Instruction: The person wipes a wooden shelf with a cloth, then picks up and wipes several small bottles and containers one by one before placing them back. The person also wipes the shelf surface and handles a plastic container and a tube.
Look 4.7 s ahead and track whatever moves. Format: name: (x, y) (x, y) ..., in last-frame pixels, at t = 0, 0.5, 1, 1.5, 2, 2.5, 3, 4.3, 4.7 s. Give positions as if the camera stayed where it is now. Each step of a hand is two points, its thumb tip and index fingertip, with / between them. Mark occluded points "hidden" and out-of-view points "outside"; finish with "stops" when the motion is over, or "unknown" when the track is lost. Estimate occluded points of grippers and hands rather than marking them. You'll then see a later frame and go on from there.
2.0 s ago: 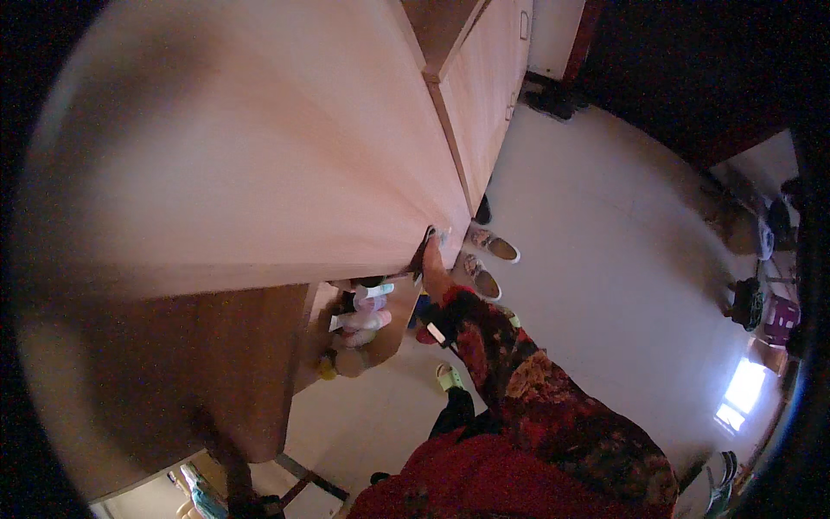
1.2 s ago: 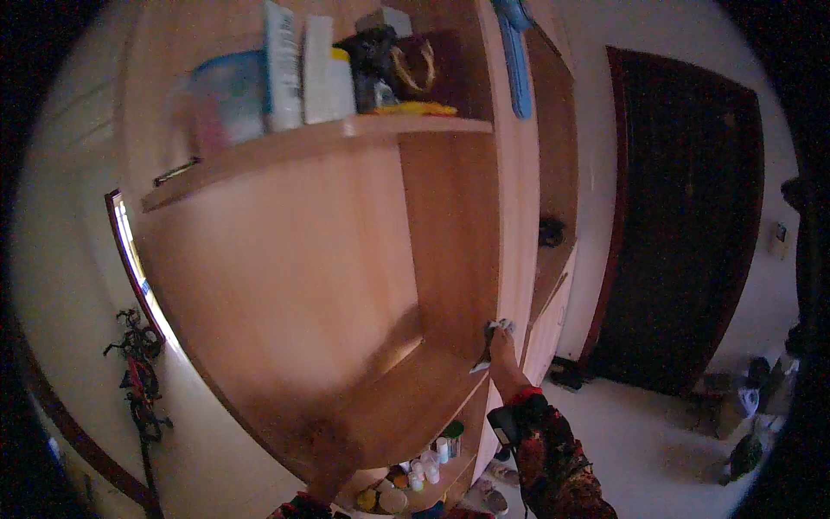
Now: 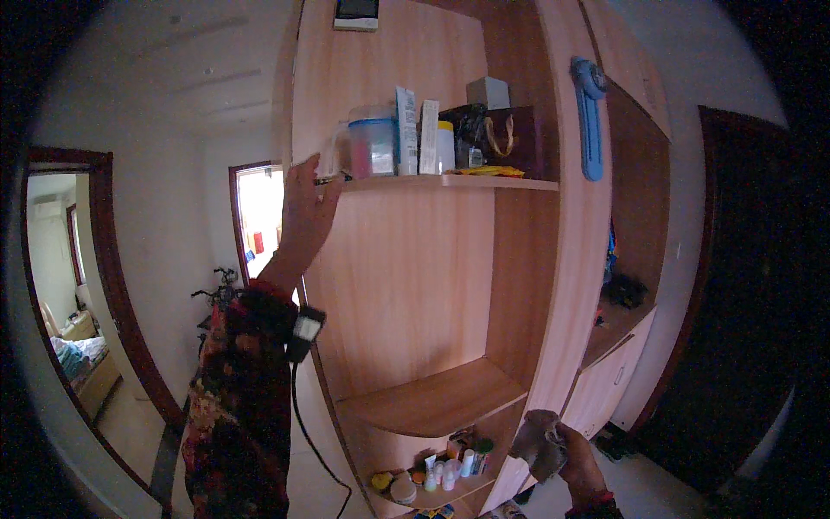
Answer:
gray cleaning cloth: (538, 444) (553, 465) (542, 464) (538, 464) (536, 463) (526, 433) (529, 421) (540, 398) (533, 437)
clear plastic container with blue lid: (367, 144) (373, 145) (367, 143) (361, 141) (354, 135) (401, 283) (494, 399) (500, 431) (495, 415)
left hand: (339, 183)/(317, 159) (373, 139)/(331, 117) (370, 141)/(325, 116) (368, 145)/(344, 144) (355, 149)/(333, 137) (398, 310)/(370, 270) (481, 432)/(465, 382) (494, 441)/(504, 389) (491, 420)/(494, 370)
right hand: (562, 424)/(542, 422) (575, 448)/(558, 442) (564, 447)/(545, 442) (562, 447)/(542, 442) (556, 446)/(537, 444) (554, 416)/(533, 407) (510, 418)/(531, 374) (546, 375)/(513, 382) (539, 434)/(519, 412)

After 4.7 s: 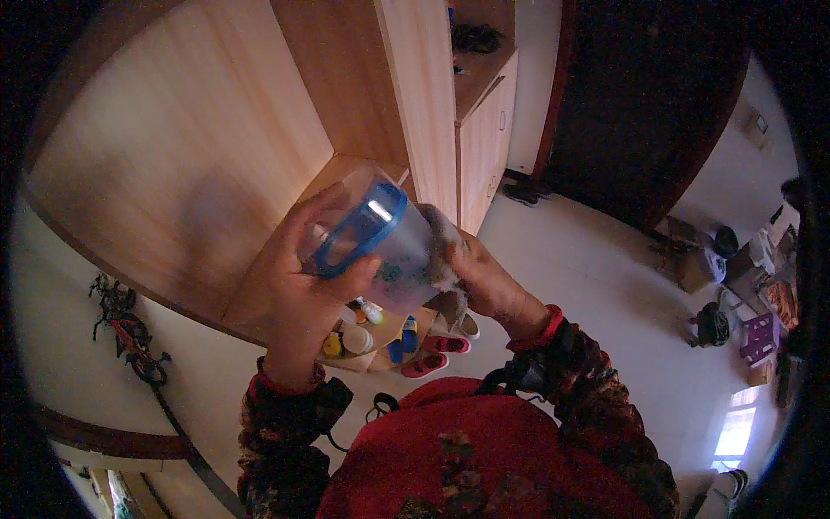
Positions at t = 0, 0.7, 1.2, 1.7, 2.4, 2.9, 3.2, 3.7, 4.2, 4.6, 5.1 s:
gray cleaning cloth: (442, 249) (426, 248) (395, 249) (399, 255) (450, 232) (463, 217) (399, 266) (389, 278) (460, 238) (452, 257) (461, 242)
clear plastic container with blue lid: (376, 244) (366, 237) (361, 243) (357, 258) (394, 249) (388, 255) (391, 272) (396, 297) (436, 287) (413, 294) (416, 298)
left hand: (372, 261)/(336, 193) (301, 231)/(375, 210) (320, 236)/(366, 205) (300, 277)/(352, 234) (363, 272)/(396, 240) (386, 267)/(389, 235) (395, 280)/(389, 249) (426, 309)/(403, 254) (438, 321)/(405, 244) (398, 297)/(426, 272) (392, 329)/(394, 295)
right hand: (450, 250)/(405, 220) (405, 290)/(430, 204) (411, 287)/(397, 214) (404, 247)/(385, 197) (450, 212)/(438, 193) (481, 194)/(457, 188) (394, 287)/(378, 240) (398, 271)/(383, 250) (438, 203)/(435, 196) (450, 263)/(427, 231) (460, 255)/(457, 231)

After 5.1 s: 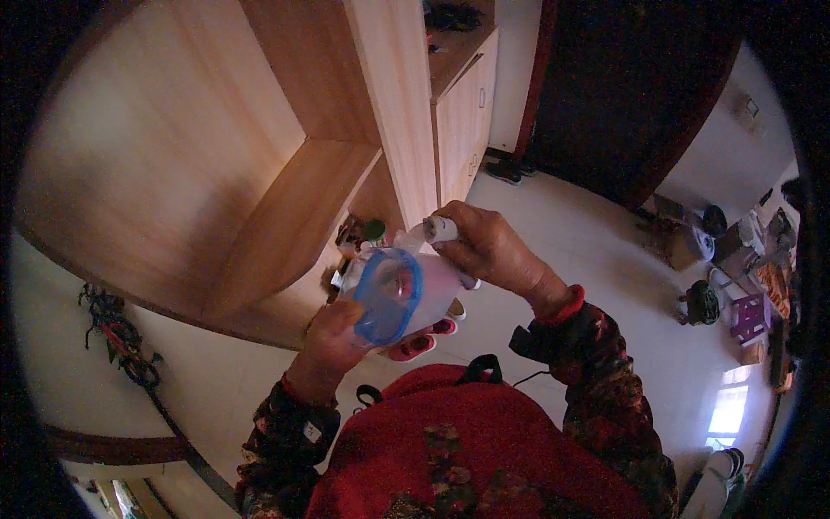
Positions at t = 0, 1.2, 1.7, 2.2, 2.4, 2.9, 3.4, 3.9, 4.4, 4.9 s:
gray cleaning cloth: (441, 234) (401, 242) (426, 231) (436, 251) (435, 243) (446, 289) (473, 311) (487, 308) (475, 304) (459, 254)
clear plastic container with blue lid: (397, 292) (379, 288) (389, 287) (383, 256) (395, 249) (412, 242) (440, 262) (449, 264) (416, 272) (390, 249)
left hand: (372, 326)/(374, 288) (340, 310)/(372, 272) (353, 307)/(386, 270) (352, 272)/(383, 243) (376, 264)/(406, 241) (400, 256)/(391, 224) (415, 327)/(407, 255) (350, 369)/(393, 243) (409, 321)/(372, 214) (401, 289)/(359, 221)
right hand: (440, 247)/(436, 222) (420, 278)/(408, 243) (435, 232)/(413, 228) (409, 305)/(436, 216) (401, 305)/(443, 200) (422, 299)/(417, 235) (477, 293)/(431, 261) (489, 292)/(445, 269) (459, 283)/(417, 272) (453, 220)/(430, 215)

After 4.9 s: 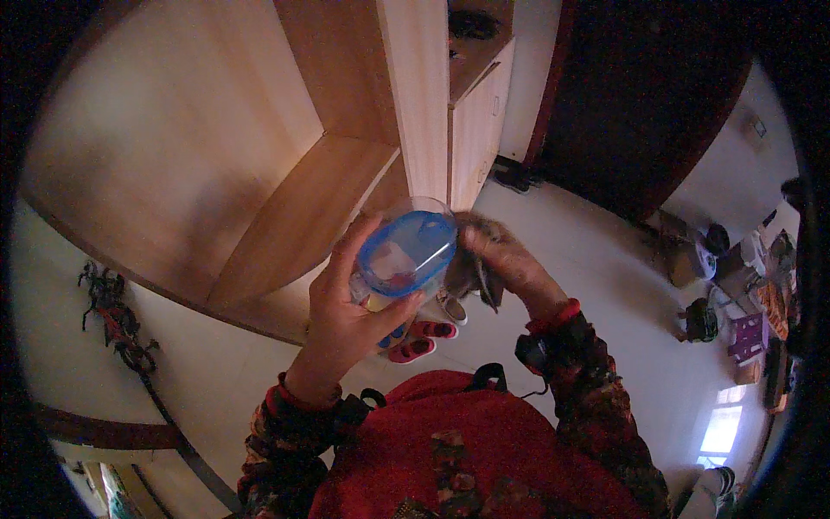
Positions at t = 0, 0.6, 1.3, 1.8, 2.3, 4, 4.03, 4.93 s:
gray cleaning cloth: (475, 263) (436, 228) (424, 216) (448, 321) (448, 296) (449, 302) (453, 301) (469, 291)
clear plastic container with blue lid: (407, 254) (395, 253) (391, 260) (382, 261) (231, 252) (202, 264) stops
left hand: (416, 297)/(376, 224) (407, 280)/(368, 217) (396, 282)/(355, 214) (388, 297)/(338, 217) (248, 265)/(214, 239) unknown
right hand: (472, 228)/(446, 221) (413, 247)/(409, 189) (424, 244)/(396, 180) (442, 228)/(403, 243) (465, 241)/(435, 261) (462, 269)/(434, 288) (463, 267)/(436, 286) (483, 248)/(450, 257)

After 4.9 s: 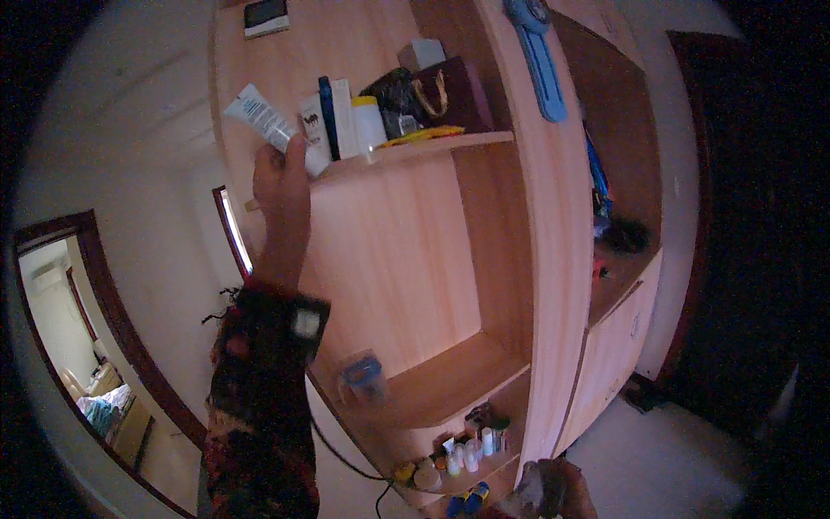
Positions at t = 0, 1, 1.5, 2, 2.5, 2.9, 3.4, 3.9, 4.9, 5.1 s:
gray cleaning cloth: (541, 488) (542, 418) (505, 424) (517, 437) (524, 434) (506, 415) (474, 449) (471, 454) outside outside
blue and white tube: (275, 128) (533, 423) (501, 456) (509, 464) (484, 434) (503, 455) (471, 429) (516, 430) outside outside
left hand: (299, 142)/(296, 141) (525, 476)/(525, 446) (487, 475)/(495, 469) (501, 482)/(512, 481) (471, 468)/(477, 457) (482, 487)/(489, 459) (451, 476)/(459, 452) (475, 497)/(480, 497) (545, 505)/(562, 514) (551, 512)/(567, 510)
right hand: (567, 458)/(541, 458) (513, 422)/(544, 379) (529, 423)/(515, 404) (505, 423)/(519, 419) (531, 411)/(535, 400) (493, 415)/(500, 406) (506, 428)/(480, 420) (460, 442)/(479, 429) outside outside

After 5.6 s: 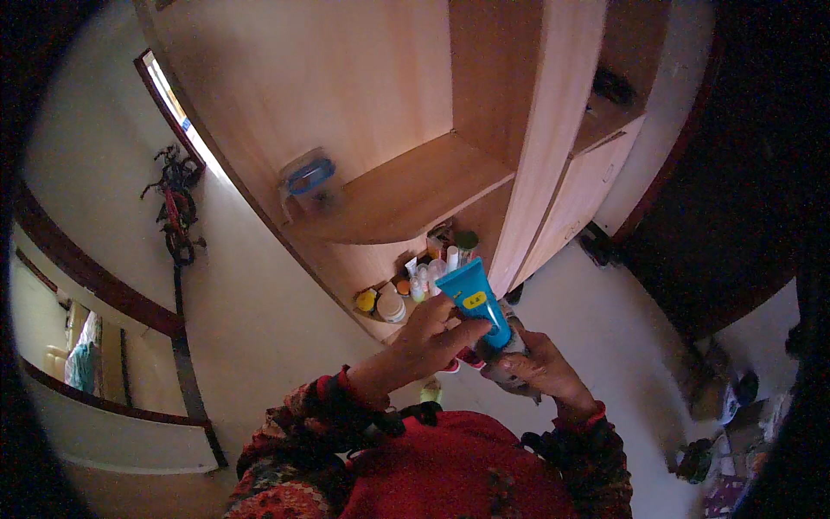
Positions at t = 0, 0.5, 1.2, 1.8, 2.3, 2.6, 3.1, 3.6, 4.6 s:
gray cleaning cloth: (510, 359) (453, 281) (423, 193) (381, 195) (357, 195) (370, 203) (388, 216) (415, 213) (438, 190)
blue and white tube: (476, 302) (372, 221) (364, 165) (362, 162) (332, 191) stops
slim white carton: hidden hidden hidden hidden hidden hidden outside outside (385, 180)
left hand: (485, 323)/(478, 309) (390, 244)/(380, 231) (369, 175)/(353, 161) (367, 186)/(350, 174) (331, 232)/(322, 217) (324, 249)/(310, 230) (327, 231)/(322, 218) outside (403, 194)/(396, 177)
right hand: (499, 365)/(493, 332) (444, 281)/(448, 283) (421, 199)/(422, 193) (379, 199)/(370, 179) (350, 197)/(343, 183) (348, 215)/(342, 208) (386, 220)/(380, 218) (409, 209)/(406, 208) (451, 162)/(431, 165)

